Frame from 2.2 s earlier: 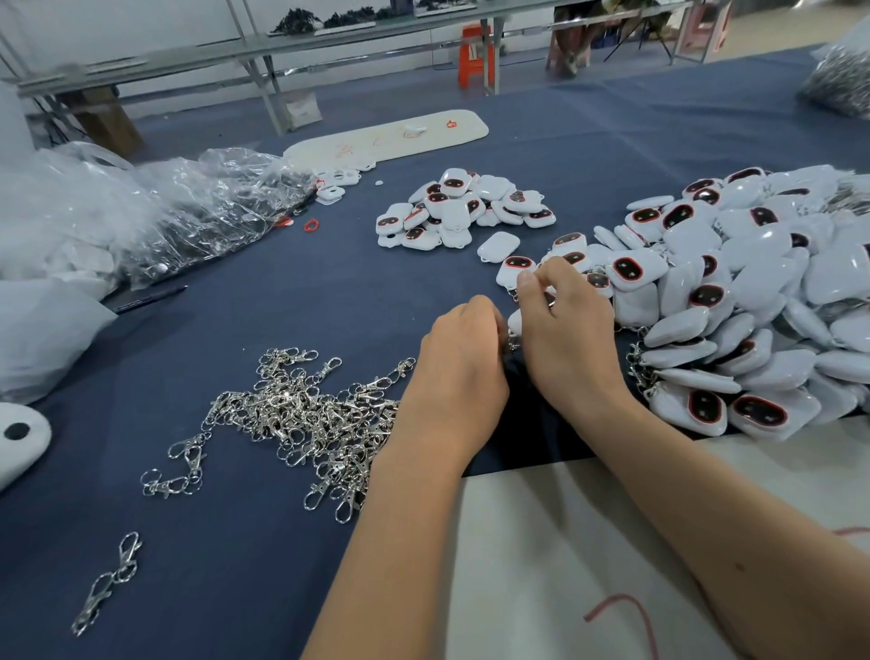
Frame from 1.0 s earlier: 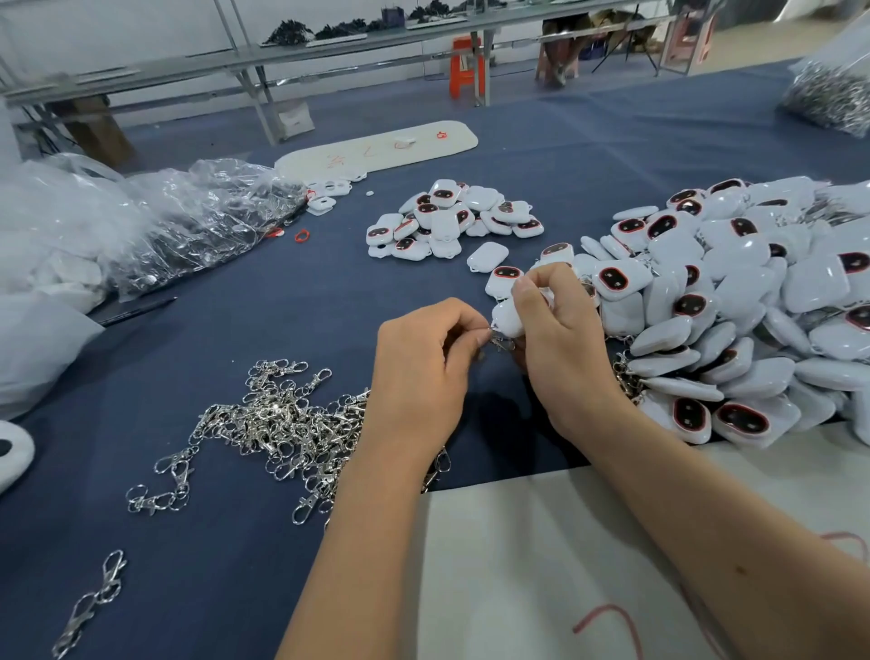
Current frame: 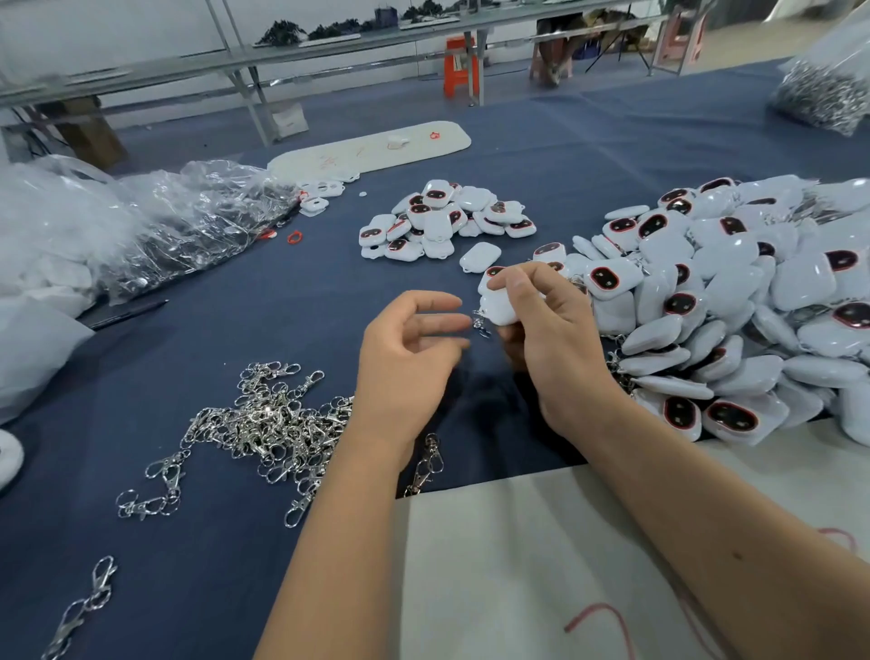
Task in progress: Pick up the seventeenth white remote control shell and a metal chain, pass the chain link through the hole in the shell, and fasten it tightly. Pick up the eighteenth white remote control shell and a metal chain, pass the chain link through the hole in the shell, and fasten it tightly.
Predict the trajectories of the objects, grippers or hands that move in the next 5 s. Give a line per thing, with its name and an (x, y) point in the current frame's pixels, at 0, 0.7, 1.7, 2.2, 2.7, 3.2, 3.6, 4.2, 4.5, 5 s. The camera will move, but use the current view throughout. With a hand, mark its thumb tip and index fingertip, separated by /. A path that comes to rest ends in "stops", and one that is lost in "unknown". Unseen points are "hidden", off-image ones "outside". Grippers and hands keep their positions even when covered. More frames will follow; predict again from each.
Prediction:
white remote shell with red-black button: (500, 303) (469, 300) (460, 297) (465, 304) (467, 297) (469, 298) (483, 298) (520, 312) (539, 318) (539, 318)
metal chain clasp: (480, 324) (434, 331) (421, 301) (413, 324) (440, 320) (417, 315) (440, 323) (469, 315) (484, 311) (509, 304)
white remote shell with red-black button: (480, 257) (480, 257) (480, 257) (480, 257) (480, 257) (480, 257) (480, 257) (480, 257) (480, 256) (482, 287)
metal chain clasp: hidden hidden (432, 389) (432, 389) (432, 389) (432, 389) (433, 389) (436, 390) (436, 385) (427, 359)
left hand: (448, 351)/(462, 313) (424, 316)/(426, 309) (425, 312)/(423, 298) (420, 326)/(436, 315) (431, 322)/(438, 312) (429, 317)/(419, 301) (434, 322)/(437, 314) (439, 376)/(422, 372) (440, 395)/(420, 392) (379, 337)/(397, 334)
right hand: (510, 276)/(494, 294) (471, 304)/(465, 291) (466, 309)/(459, 286) (474, 305)/(464, 292) (477, 302)/(465, 285) (478, 299)/(464, 284) (488, 291)/(479, 281) (500, 306)/(498, 273) (457, 320)/(447, 286) (423, 347)/(393, 320)

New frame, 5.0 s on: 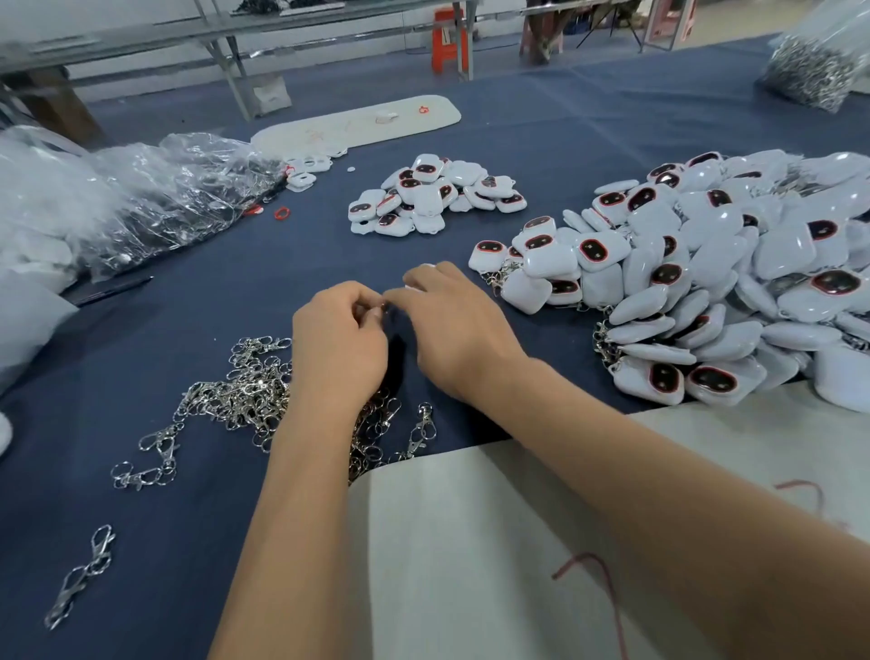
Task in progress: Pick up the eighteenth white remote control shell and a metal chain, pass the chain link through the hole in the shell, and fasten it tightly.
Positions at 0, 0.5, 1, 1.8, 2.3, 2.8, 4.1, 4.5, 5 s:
white remote shell with red-black button: (474, 261) (476, 296) (491, 310) (491, 307) (494, 305) (497, 304) stops
metal chain clasp: (420, 330) (412, 305) (442, 318) (442, 318) (450, 325) (455, 323) (451, 310) (453, 309) (447, 291)
left hand: (372, 311)/(390, 307) (409, 314)/(412, 312) (435, 318)/(428, 310) (428, 317)/(438, 325) (429, 313)/(439, 319) (430, 312)/(443, 318) (436, 302)/(446, 305) (428, 301)/(443, 307) (435, 296)/(442, 302)
right hand: (415, 320)/(385, 293) (474, 298)/(459, 305) (445, 306)/(437, 310) (449, 308)/(448, 317) (449, 305)/(447, 313) (451, 300)/(450, 311) (458, 297)/(448, 301) (458, 295)/(449, 303) (461, 283)/(455, 290)

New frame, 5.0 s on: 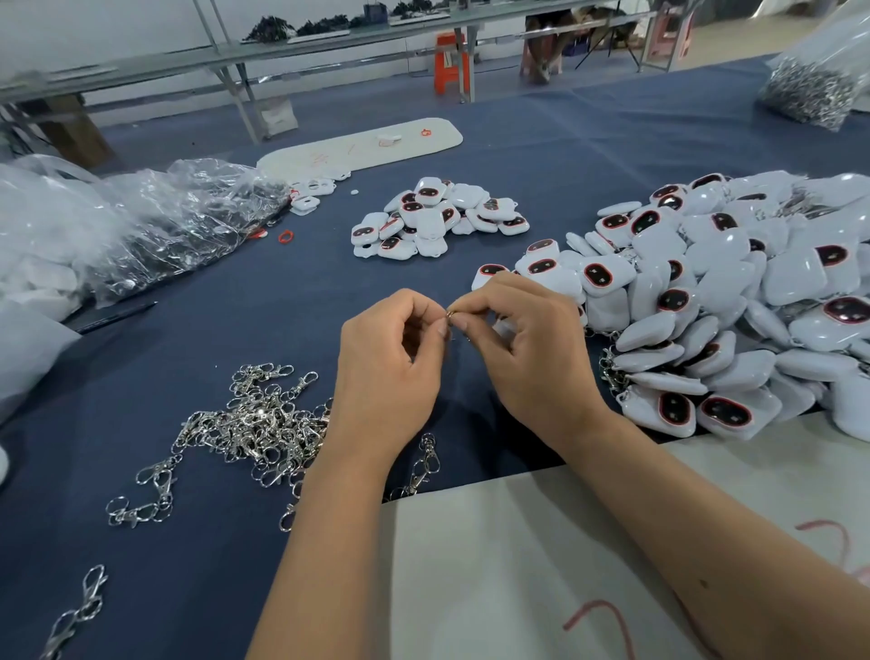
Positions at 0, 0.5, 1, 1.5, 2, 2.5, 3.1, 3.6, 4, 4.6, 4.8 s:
white remote shell with red-black button: (504, 328) (490, 317) (478, 320) (489, 318) (485, 324) (483, 321) (488, 310) (482, 300) (473, 312) (485, 299) (478, 310)
metal chain clasp: (450, 320) (457, 339) (462, 350) (471, 348) (472, 350) (470, 355) (476, 341) (454, 340) (443, 365) (442, 326) (435, 332)
left hand: (437, 324)/(445, 330) (441, 333)/(449, 342) (446, 350)/(455, 354) (453, 355)/(460, 361) (453, 355)/(461, 362) (452, 359)/(461, 363) (463, 340)/(464, 326) (440, 329)/(444, 324) (420, 351)/(432, 358) (433, 307)/(441, 301) (431, 310)/(435, 305)
right hand: (464, 311)/(457, 317) (472, 321)/(494, 281) (471, 298)/(473, 308) (492, 284)/(486, 317) (487, 297)/(486, 324) (481, 299)/(470, 308) (495, 290)/(475, 294) (469, 295)/(464, 288) (432, 328)/(463, 312) (476, 278)/(469, 298) (461, 282)/(471, 318)

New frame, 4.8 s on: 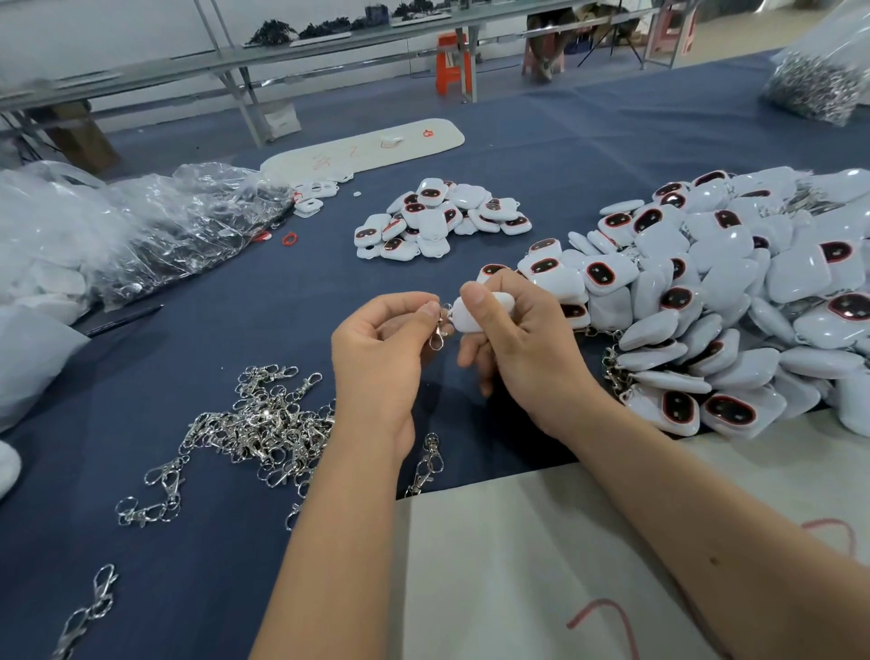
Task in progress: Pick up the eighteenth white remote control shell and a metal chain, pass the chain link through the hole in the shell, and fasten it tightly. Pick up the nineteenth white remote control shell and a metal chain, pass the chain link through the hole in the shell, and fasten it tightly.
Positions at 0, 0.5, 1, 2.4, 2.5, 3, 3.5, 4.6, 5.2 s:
white remote shell with red-black button: (480, 310) (462, 312) (463, 314) (460, 308) (466, 300) (457, 307) (472, 300) (508, 251) (508, 251)
metal chain clasp: (438, 332) (417, 344) (430, 339) (434, 338) (433, 320) (413, 320) (416, 326) hidden hidden
white remote shell with red-black button: (432, 225) (432, 225) (432, 225) (432, 225) (432, 225) (432, 225) (432, 225) hidden (399, 263)
left hand: (433, 311)/(437, 305) (423, 320)/(424, 314) (429, 332)/(435, 330) (426, 338)/(431, 348) (426, 326)/(437, 327) (420, 333)/(419, 319) (432, 329)/(429, 322) (318, 375)/(300, 361) (381, 356)/(381, 342)
right hand: (463, 282)/(473, 319) (450, 312)/(452, 315) (451, 312)/(451, 314) (449, 315)/(450, 307) (451, 312)/(461, 304) (441, 319)/(444, 310) (459, 304)/(462, 291) (411, 292)/(401, 234) (404, 294)/(417, 268)

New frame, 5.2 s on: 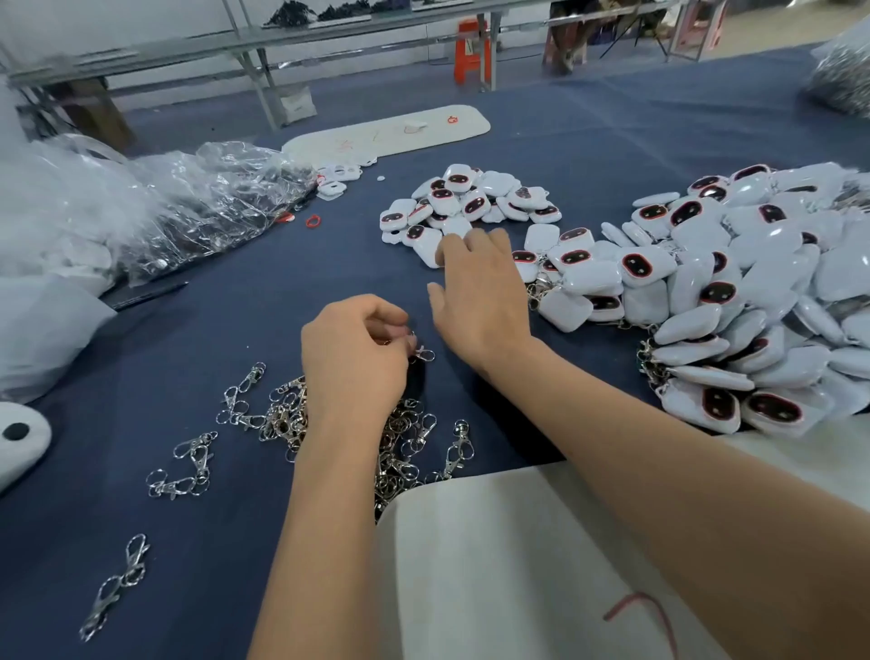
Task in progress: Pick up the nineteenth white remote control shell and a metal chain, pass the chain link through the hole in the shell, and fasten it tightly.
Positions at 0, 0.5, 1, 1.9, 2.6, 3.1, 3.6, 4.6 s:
white remote shell with red-black button: (428, 248) (427, 274) (521, 329) (535, 323) (511, 383) (538, 321) (535, 325) (545, 318)
tangled bunch of metal clasps: (420, 352) (407, 350) (408, 333) (456, 312) (409, 340) hidden hidden hidden
metal chain clasp: (462, 440) (462, 440) (462, 440) (462, 440) (457, 446) (479, 328) (474, 318) (485, 324)
left hand: (409, 341)/(411, 326) (393, 318)/(383, 307) (385, 314)/(391, 295) (425, 310)/(432, 289) (350, 314)/(358, 287) (470, 313)/(480, 318) (464, 307)/(467, 315) (475, 316)/(474, 315)
right hand: (433, 280)/(446, 253) (446, 294)/(416, 257) (470, 332)/(459, 296) (480, 320)/(470, 314) (462, 440)/(455, 422) (483, 318)/(484, 323) (473, 329)/(472, 302) (490, 314)/(480, 314)

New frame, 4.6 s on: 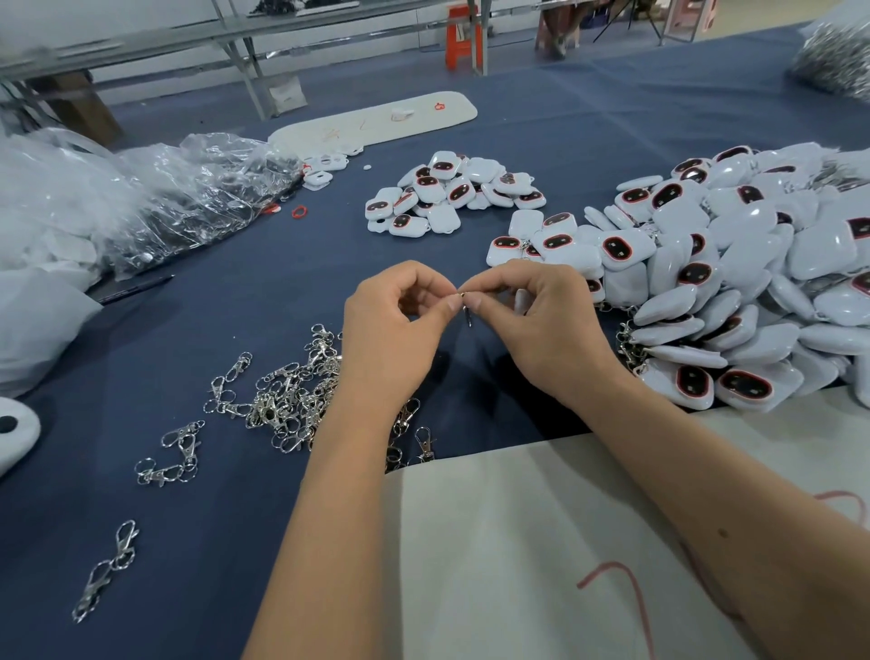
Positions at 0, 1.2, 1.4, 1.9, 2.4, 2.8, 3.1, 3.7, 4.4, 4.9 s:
metal chain clasp: (466, 309) (471, 306) (471, 310) (460, 312) (462, 290) (461, 300) (465, 303) (466, 306) stops

